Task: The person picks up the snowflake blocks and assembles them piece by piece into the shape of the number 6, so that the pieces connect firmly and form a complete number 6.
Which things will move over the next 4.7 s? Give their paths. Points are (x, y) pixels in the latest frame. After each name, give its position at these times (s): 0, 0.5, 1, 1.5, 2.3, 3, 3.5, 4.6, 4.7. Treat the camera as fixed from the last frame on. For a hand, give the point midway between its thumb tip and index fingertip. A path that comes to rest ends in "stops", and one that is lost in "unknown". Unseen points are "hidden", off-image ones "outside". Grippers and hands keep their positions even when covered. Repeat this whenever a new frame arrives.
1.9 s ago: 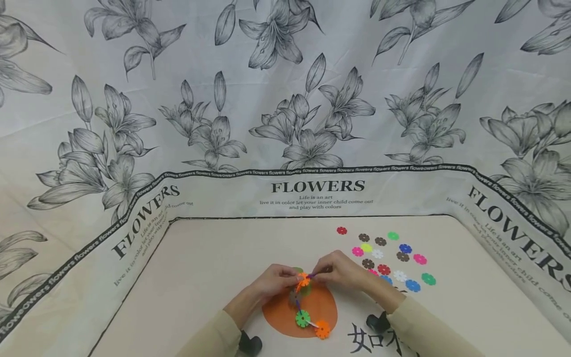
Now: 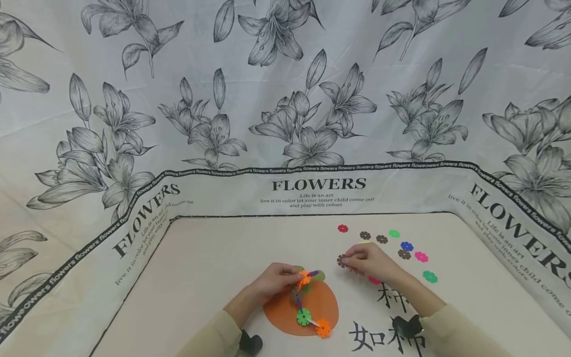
chain of colorful snowflake blocks: (306, 305) (306, 305) (306, 305) (305, 303) (306, 303) (316, 305) (315, 307) stops
brown snowflake block: (342, 261) (326, 270) (322, 271) (319, 268) (319, 267) (312, 266) (309, 269) (306, 273) (306, 273)
right hand: (350, 261) (335, 268) (330, 270) (329, 268) (328, 266) (323, 263) (319, 267) (381, 277) (382, 278)

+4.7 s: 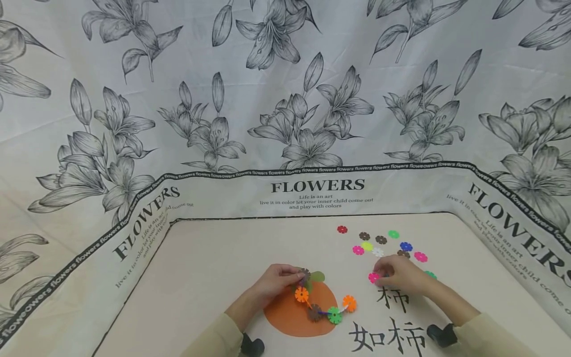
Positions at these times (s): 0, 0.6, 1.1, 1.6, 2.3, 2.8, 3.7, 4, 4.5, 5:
magenta snowflake block: (374, 278) (374, 276) (353, 269) (328, 270) (316, 277) (312, 277) (312, 275) (311, 276) (315, 273) (310, 275)
right hand: (381, 278) (383, 276) (363, 271) (339, 273) (327, 280) (323, 280) (319, 280) (319, 280) (324, 277) (319, 279)

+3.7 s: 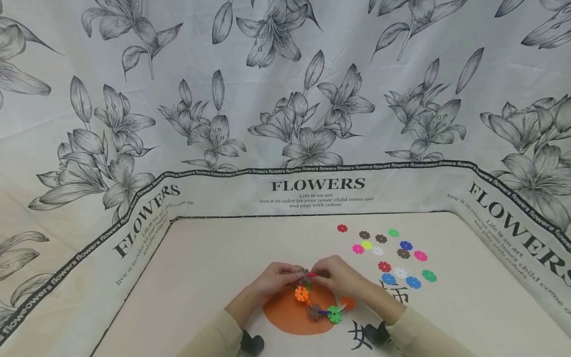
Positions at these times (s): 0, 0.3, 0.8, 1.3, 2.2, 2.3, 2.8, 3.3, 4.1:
pink snowflake block: (358, 249) (358, 249) (358, 249) (358, 249) (358, 249) (358, 249) (358, 247) (352, 252) (323, 265)
right hand: (319, 279) (319, 279) (324, 276) (319, 278) (352, 251) (358, 248) (366, 248) (361, 250) (335, 264)

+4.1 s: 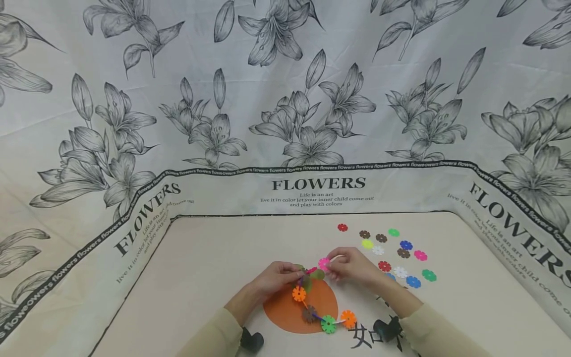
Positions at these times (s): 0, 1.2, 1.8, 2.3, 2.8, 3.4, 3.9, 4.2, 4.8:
brown snowflake block: (303, 277) (301, 284) (297, 289) stops
magenta snowflake block: (311, 271) (306, 276) (301, 280) stops
pink snowflake block: (324, 264) (311, 267) (305, 271) stops
blue snowflake block: (389, 277) (389, 277) (389, 277) (389, 277) (387, 277) (381, 276) (353, 267) (327, 267) (315, 270)
right hand: (335, 263) (321, 262) (331, 259) (384, 271) (396, 278) (387, 277) (362, 270) (338, 270) (328, 272)

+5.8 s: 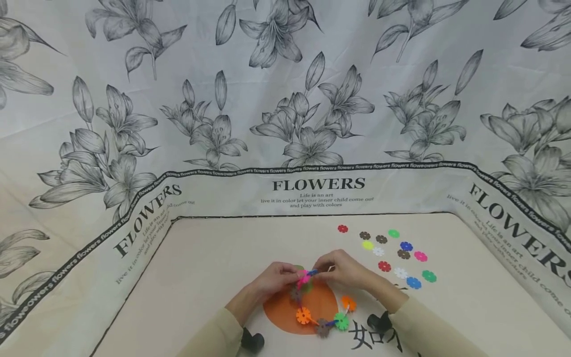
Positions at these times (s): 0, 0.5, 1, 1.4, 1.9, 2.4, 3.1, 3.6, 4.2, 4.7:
brown snowflake block: (296, 295) (298, 296) (299, 295) (299, 296) (300, 295) (299, 296) (299, 297) (298, 296) (301, 297) (303, 304)
red snowflake block: (385, 266) (384, 265) (384, 265) (381, 266) (365, 263) (336, 260) (318, 262) (315, 264) (312, 261) (306, 264)
right hand: (323, 275) (361, 264) (393, 265) (392, 267) (375, 264) (346, 260) (328, 258) (324, 262) (322, 259) (315, 265)

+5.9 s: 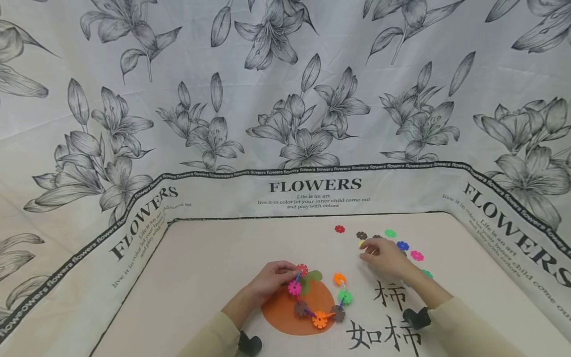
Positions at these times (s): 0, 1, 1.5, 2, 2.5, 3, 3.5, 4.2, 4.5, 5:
white snowflake block: (372, 252) (367, 255) (338, 264) (317, 264) (312, 268) stops
right hand: (367, 252) (376, 252) (350, 258) (329, 265) (322, 270) (320, 274) (323, 267) (373, 243) (374, 242) (372, 247)

